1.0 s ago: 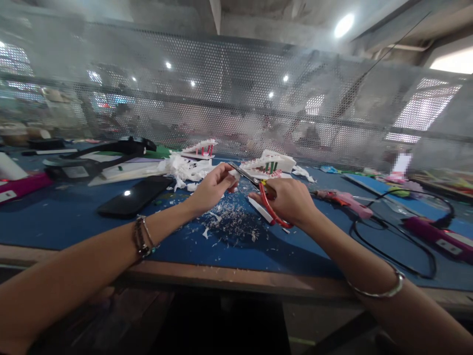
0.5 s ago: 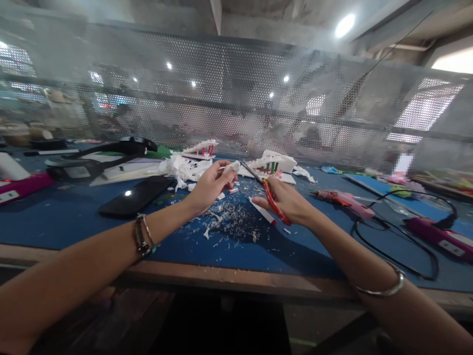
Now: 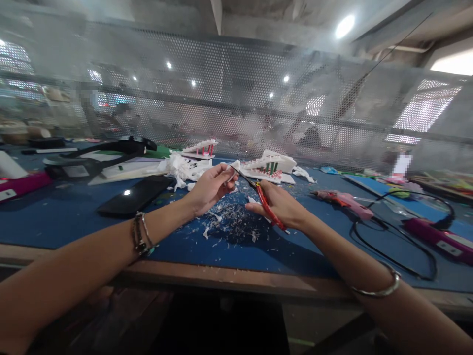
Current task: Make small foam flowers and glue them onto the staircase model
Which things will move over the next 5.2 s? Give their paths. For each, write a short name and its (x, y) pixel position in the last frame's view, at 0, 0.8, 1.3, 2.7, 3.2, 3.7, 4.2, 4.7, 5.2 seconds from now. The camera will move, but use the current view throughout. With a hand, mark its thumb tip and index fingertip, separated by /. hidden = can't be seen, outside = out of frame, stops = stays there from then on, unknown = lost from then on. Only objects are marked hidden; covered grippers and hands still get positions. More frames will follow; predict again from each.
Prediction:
scissors with red and yellow handles: (262, 194) (263, 200) (264, 204) (256, 184) stops
small white foam flower piece: (235, 167) (237, 175) (242, 184) hidden hidden hidden (261, 171) (262, 171) (252, 183)
left hand: (233, 170)/(230, 175) (235, 180)/(230, 181) (243, 193)/(238, 191) unknown
right hand: (244, 204)/(261, 199) (245, 199)/(264, 207) (241, 203)/(260, 207) (230, 160)/(231, 158) (220, 159)/(221, 157) (215, 146)/(214, 144) (263, 174)/(257, 172) (264, 173)/(261, 170) (268, 189)/(256, 190)

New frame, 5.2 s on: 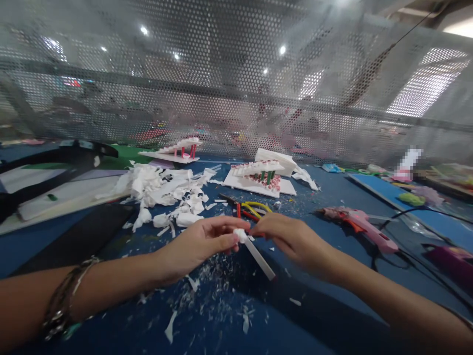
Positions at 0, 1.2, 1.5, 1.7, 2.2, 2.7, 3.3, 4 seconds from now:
small white foam flower piece: (240, 235) (223, 268) stops
white marker with red end: (259, 258) (277, 260) (266, 260) (265, 261) (268, 258) (268, 260) stops
left hand: (243, 241)/(248, 232) (222, 275)/(226, 270) (222, 274)/(221, 274) stops
right hand: (264, 235)/(248, 238) (245, 261)/(246, 265) (235, 264)/(237, 267) (234, 264)/(239, 271) stops

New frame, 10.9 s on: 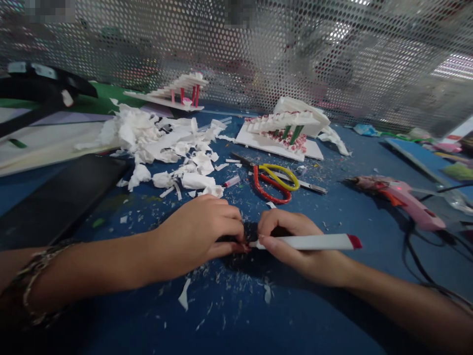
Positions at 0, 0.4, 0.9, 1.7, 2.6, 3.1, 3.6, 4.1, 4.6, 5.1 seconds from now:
white marker with red end: (307, 243) (309, 236) (308, 239) (309, 248) (324, 222) (308, 243) (304, 249) stops
left hand: (241, 247)/(240, 249) (238, 245)/(236, 250) (237, 243)/(235, 250) (237, 245)/(235, 250) (243, 253)/(247, 253) (238, 251)/(232, 253) stops
right hand: (261, 240)/(270, 248) (261, 235)/(272, 247) (260, 237)/(271, 247) (261, 246)/(270, 257) (284, 207)/(284, 226) (261, 242)/(269, 250) (257, 250)/(266, 257) (257, 251)/(266, 258) (257, 248)/(263, 257) (256, 251)/(262, 263)

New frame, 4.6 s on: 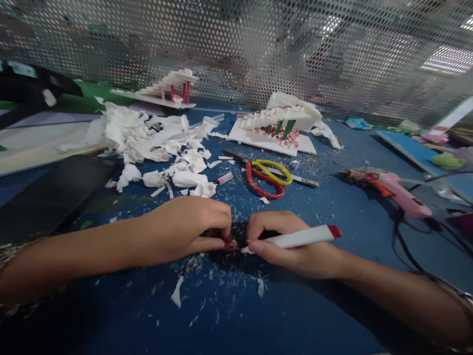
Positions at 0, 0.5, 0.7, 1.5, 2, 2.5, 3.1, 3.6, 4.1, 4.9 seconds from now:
small white foam flower piece: (232, 246) (231, 244) (231, 243) (232, 242) (233, 244) (231, 245) (231, 248) (237, 232) (244, 214) hidden
white marker with red end: (293, 240) (293, 242) (294, 242) (295, 249) (298, 249) (306, 241) (277, 251) stops
left hand: (227, 244)/(223, 248) (225, 240)/(225, 247) (224, 240)/(225, 246) (223, 241)/(224, 247) (223, 240)/(223, 246) (220, 236)/(220, 245) (222, 226)/(211, 234) (233, 254)/(234, 257) (251, 222)/(252, 215) (96, 187)/(54, 195)
right hand: (248, 242)/(254, 251) (247, 245)/(253, 256) (249, 241)/(253, 254) (249, 242)/(255, 253) (248, 244)/(257, 254) (255, 238)/(260, 247) (266, 219)/(249, 217) (280, 211)/(266, 213) (355, 176)/(348, 183) (297, 174)/(291, 182)

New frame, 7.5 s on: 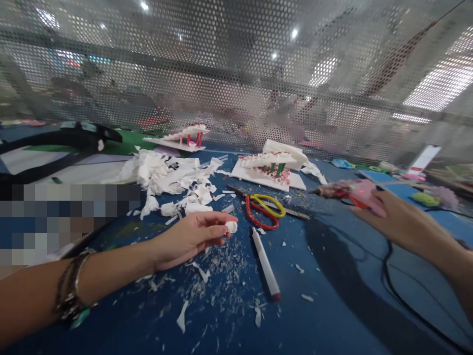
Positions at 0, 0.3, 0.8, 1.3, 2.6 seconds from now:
small white foam flower piece: (231, 227) (230, 224) (228, 222) (229, 224) (261, 201)
pink hot glue gun: hidden (301, 191) (281, 202) (283, 200) (407, 250)
left hand: (232, 229)/(235, 224) (230, 219)/(232, 220) (230, 216)/(230, 222) (229, 218)/(228, 225) (264, 203)/(262, 201)

